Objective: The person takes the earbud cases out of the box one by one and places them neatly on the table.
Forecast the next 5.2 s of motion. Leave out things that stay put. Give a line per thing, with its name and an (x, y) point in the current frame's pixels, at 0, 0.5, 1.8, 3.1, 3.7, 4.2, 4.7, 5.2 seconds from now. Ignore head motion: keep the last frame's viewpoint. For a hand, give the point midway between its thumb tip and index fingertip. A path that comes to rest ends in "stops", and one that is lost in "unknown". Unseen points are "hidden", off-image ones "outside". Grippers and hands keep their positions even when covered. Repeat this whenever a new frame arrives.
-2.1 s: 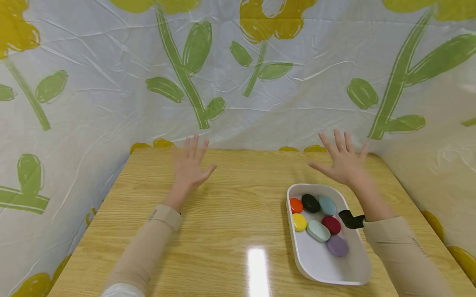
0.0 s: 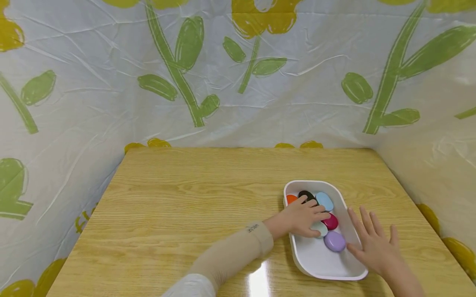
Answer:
mint green earbud case: (319, 229) (320, 230) (293, 189) (265, 198) (259, 197) stops
left hand: (333, 226) (333, 231) (302, 190) (276, 197) (311, 200) (322, 221) (318, 226) (316, 224)

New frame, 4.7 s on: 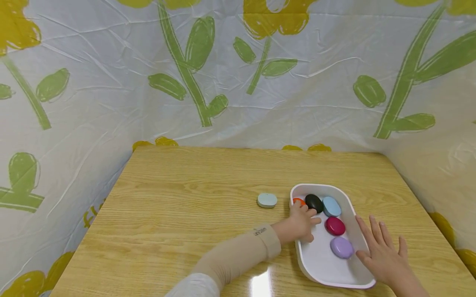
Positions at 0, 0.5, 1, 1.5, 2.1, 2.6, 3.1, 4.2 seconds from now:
left hand: (325, 231) (323, 229) (328, 226) (309, 195) (264, 193) (259, 200) (260, 200) (326, 208)

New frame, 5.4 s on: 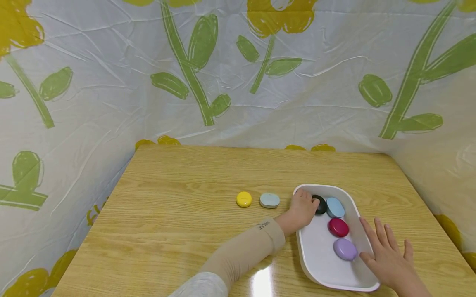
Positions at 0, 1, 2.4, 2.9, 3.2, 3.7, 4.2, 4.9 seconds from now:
orange earbud case: hidden (294, 193) (227, 197) (224, 197) stops
left hand: (321, 207) (306, 193) (239, 195) (253, 187) (286, 190) (333, 205) (336, 212) (333, 209)

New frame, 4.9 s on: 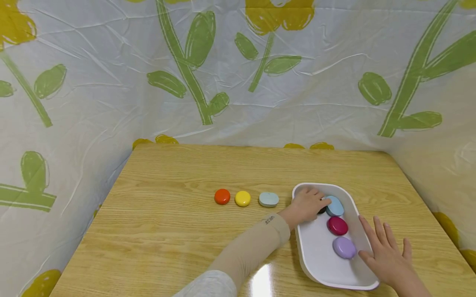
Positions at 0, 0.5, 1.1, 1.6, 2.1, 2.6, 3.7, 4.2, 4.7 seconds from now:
black earbud case: (322, 209) (322, 209) (292, 187) (230, 179) (202, 189) (201, 193) (197, 194) stops
left hand: (332, 208) (333, 210) (305, 187) (244, 178) (215, 187) (213, 192) (288, 197) (338, 232) (354, 249)

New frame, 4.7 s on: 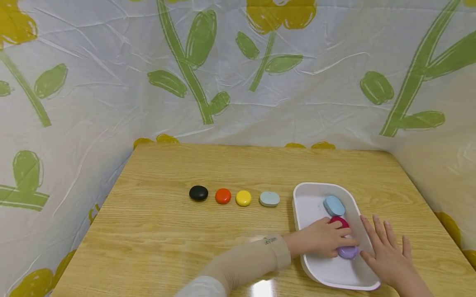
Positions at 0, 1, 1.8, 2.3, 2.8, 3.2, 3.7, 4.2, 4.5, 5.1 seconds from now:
lavender earbud case: (347, 251) (343, 252) (296, 202) (277, 218) (274, 222) stops
left hand: (355, 250) (355, 255) (307, 204) (288, 218) (284, 222) (286, 220) (317, 212) (348, 232) (354, 238) (352, 239)

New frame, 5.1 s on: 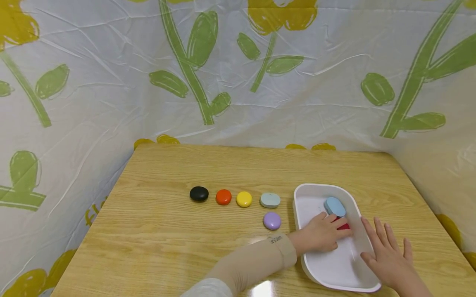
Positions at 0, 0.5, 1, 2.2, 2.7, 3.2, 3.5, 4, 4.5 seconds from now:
crimson earbud case: (343, 225) (340, 227) (339, 229) (257, 214) (250, 219) (249, 219) (248, 219) stops
left hand: (353, 240) (353, 239) (351, 235) (271, 222) (263, 223) (262, 224) (272, 216) (326, 208) (349, 218)

